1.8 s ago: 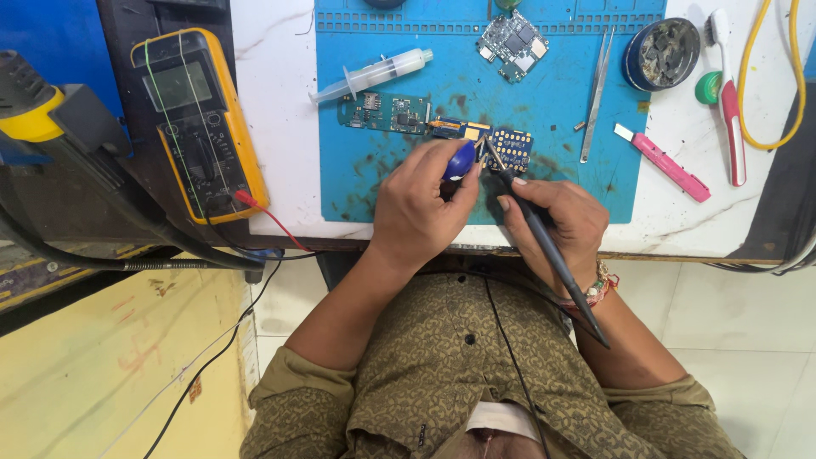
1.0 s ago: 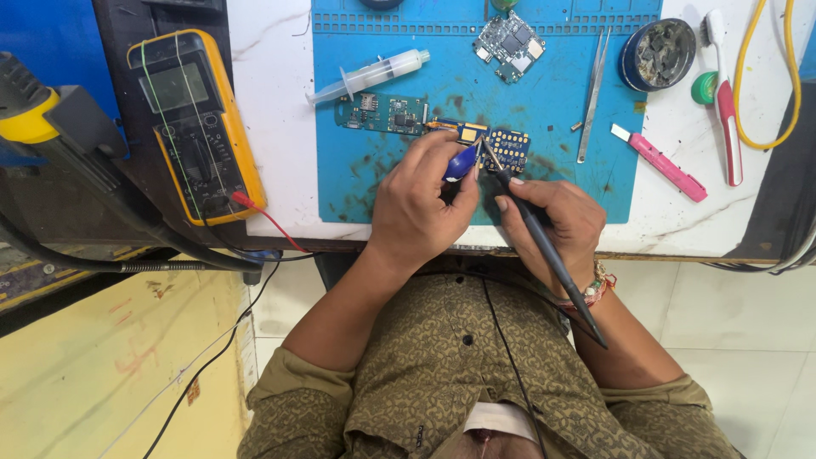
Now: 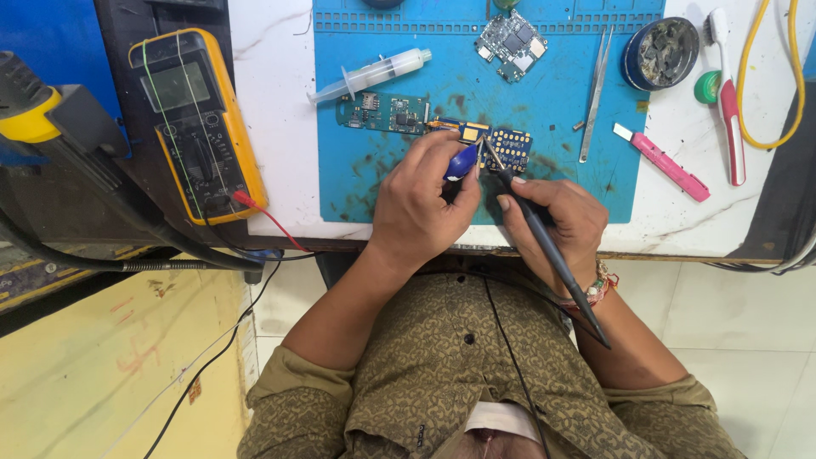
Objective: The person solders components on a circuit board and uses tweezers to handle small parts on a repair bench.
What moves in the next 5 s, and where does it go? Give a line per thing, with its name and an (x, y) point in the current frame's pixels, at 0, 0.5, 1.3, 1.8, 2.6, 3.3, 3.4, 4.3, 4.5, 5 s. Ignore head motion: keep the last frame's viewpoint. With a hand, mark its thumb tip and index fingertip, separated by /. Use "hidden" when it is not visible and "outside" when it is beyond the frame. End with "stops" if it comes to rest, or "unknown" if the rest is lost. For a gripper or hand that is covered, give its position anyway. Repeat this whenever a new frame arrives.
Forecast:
right hand: (503, 198)/(520, 185) (502, 198)/(521, 185) (503, 198)/(521, 185) (502, 198)/(522, 185) (506, 199)/(522, 188) (508, 203)/(523, 192) (508, 203)/(523, 193) (508, 208)/(521, 198) (507, 211)/(518, 201) (508, 213)/(520, 205)

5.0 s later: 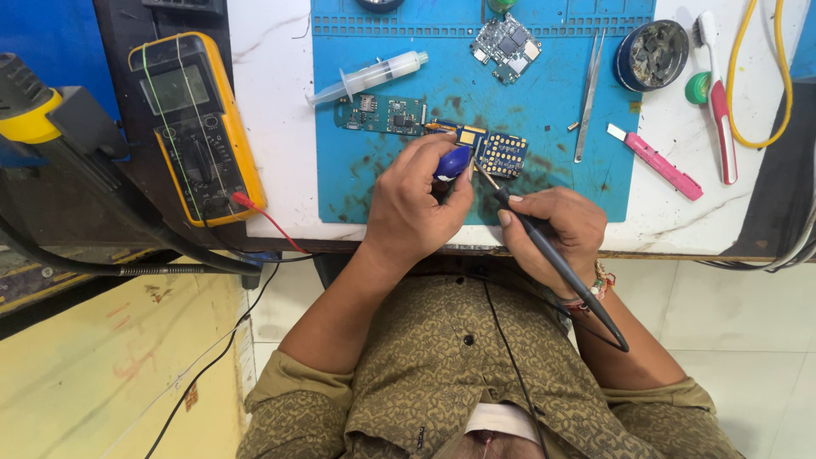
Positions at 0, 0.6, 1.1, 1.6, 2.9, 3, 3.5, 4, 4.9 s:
right hand: (506, 210)/(518, 202) (506, 202)/(520, 192) (505, 197)/(521, 187) (503, 195)/(519, 182) (507, 193)/(522, 180) (507, 194)/(523, 181) (509, 195)/(523, 184) stops

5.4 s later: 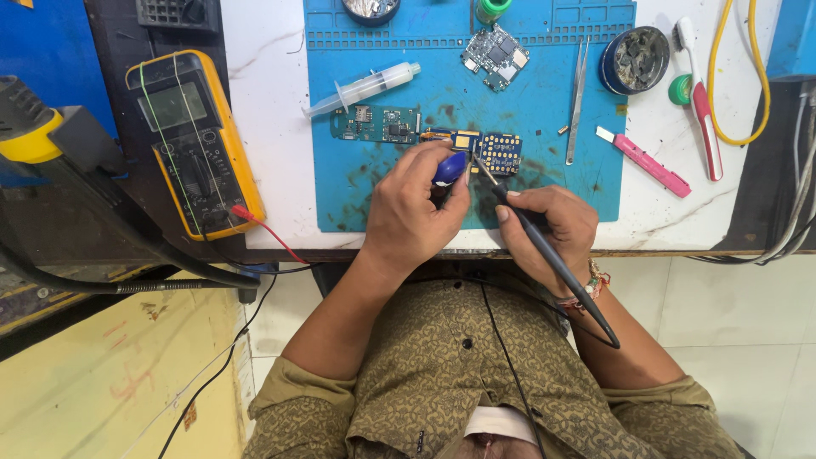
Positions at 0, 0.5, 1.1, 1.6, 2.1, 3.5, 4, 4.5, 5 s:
black soldering iron: (539, 242) (539, 242) (540, 255) (525, 249) (557, 246) (564, 240) (563, 231) (564, 233) (567, 238)
blue-handled precision screwdriver: (451, 168) (451, 167) (434, 179) (410, 189) (460, 171) (471, 171) (471, 164) stops
left hand: (465, 177)/(452, 155) (464, 177)/(451, 152) (450, 181)/(437, 156) (432, 188)/(418, 167) (474, 180)/(464, 151) (482, 180)/(473, 156) (484, 173)/(474, 148) stops
right hand: (501, 206)/(515, 197) (500, 207)/(514, 198) (487, 214)/(497, 202) (482, 215)/(491, 202) (517, 210)/(531, 201) (522, 204)/(536, 193) (520, 197)/(535, 181) (523, 197)/(536, 184) (527, 203)/(537, 193)

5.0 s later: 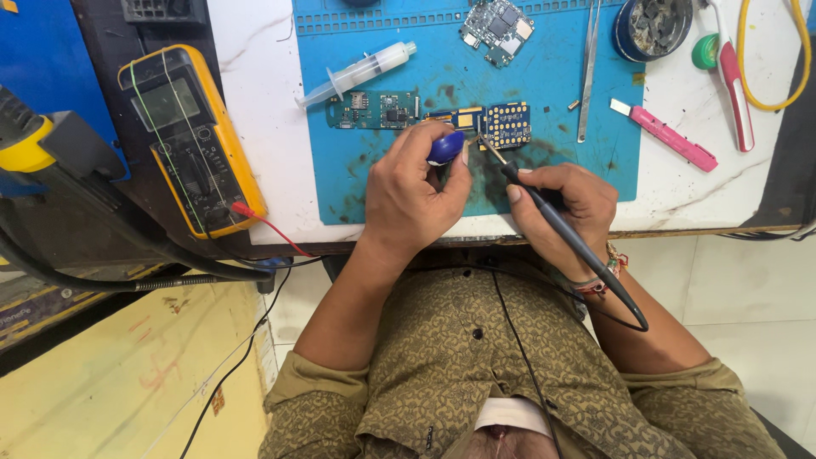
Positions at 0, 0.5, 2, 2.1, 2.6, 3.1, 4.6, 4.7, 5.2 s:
right hand: (515, 186)/(526, 175) (511, 183)/(524, 170) (508, 178)/(522, 158) (509, 178)/(522, 160) (510, 176)/(524, 159) (512, 176)/(524, 157) (519, 179)/(530, 170) stops

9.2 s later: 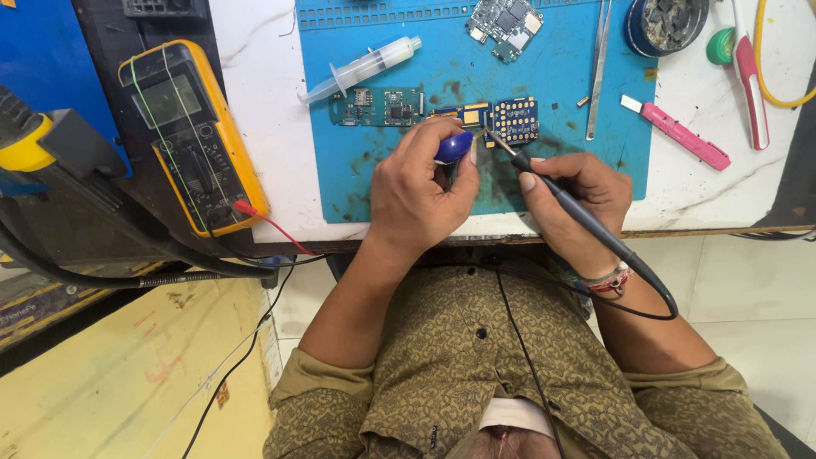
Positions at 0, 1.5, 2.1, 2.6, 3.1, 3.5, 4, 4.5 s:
right hand: (528, 175)/(537, 167) (528, 170)/(536, 157) (529, 166)/(536, 150) (528, 167)/(537, 153) (530, 168)/(538, 156) (529, 168)/(538, 158) stops

